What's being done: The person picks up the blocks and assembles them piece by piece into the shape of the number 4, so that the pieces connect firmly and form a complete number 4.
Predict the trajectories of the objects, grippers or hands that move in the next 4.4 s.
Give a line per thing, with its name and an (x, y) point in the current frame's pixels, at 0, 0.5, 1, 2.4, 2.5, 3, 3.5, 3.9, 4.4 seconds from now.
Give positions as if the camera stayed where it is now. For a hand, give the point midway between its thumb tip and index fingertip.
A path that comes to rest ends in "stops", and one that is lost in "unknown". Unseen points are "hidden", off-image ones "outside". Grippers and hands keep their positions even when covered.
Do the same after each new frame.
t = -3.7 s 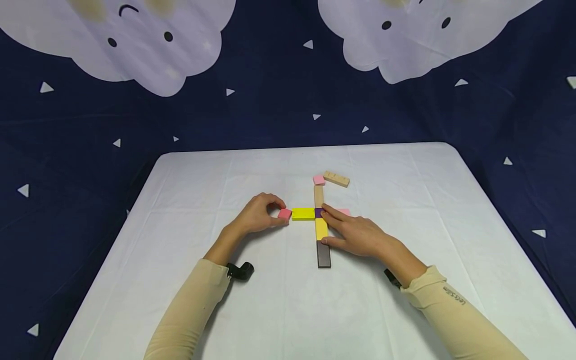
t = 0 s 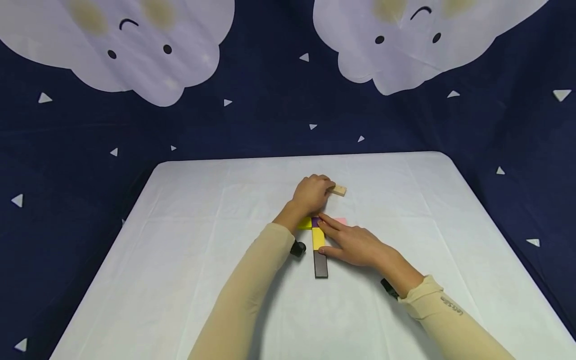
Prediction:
plain wooden rectangular block: (337, 189) (336, 189) (337, 187) (300, 188) (298, 189) (296, 199) stops
left hand: (333, 188) (330, 188) (330, 186) (298, 190) (297, 192) (295, 201) (294, 205) (299, 198) (297, 199)

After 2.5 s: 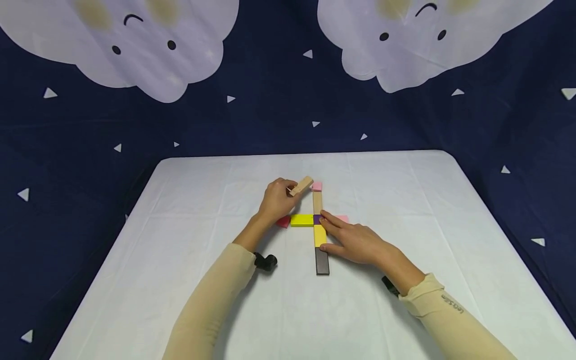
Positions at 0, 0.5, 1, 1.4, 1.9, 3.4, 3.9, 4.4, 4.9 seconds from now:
plain wooden rectangular block: (301, 186) (299, 196) (299, 198) (301, 196) (298, 196) (295, 201) (295, 202) (292, 202) (290, 203)
left hand: (299, 189) (297, 198) (297, 202) (301, 195) (299, 196) (294, 198) (295, 199) stops

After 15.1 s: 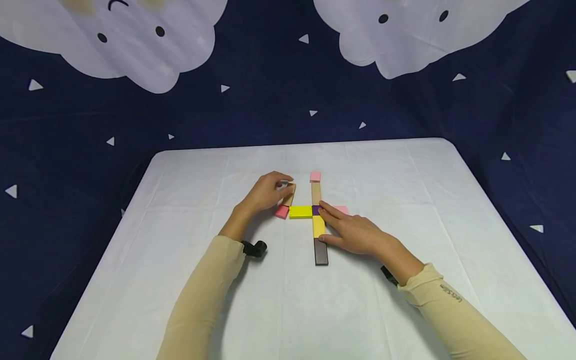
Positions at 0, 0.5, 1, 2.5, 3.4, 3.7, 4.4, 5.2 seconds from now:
left hand: (294, 185) (308, 176) (311, 178) (298, 188) (294, 201) stops

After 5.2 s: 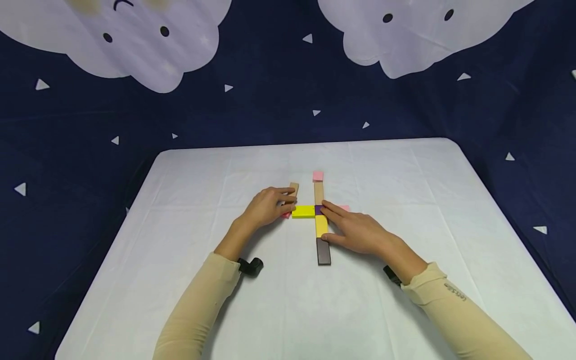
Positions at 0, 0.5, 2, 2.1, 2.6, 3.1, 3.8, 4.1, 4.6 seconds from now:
right hand: (323, 224) (323, 217) (326, 175) (325, 175) (323, 177) (322, 177) (319, 177) stops

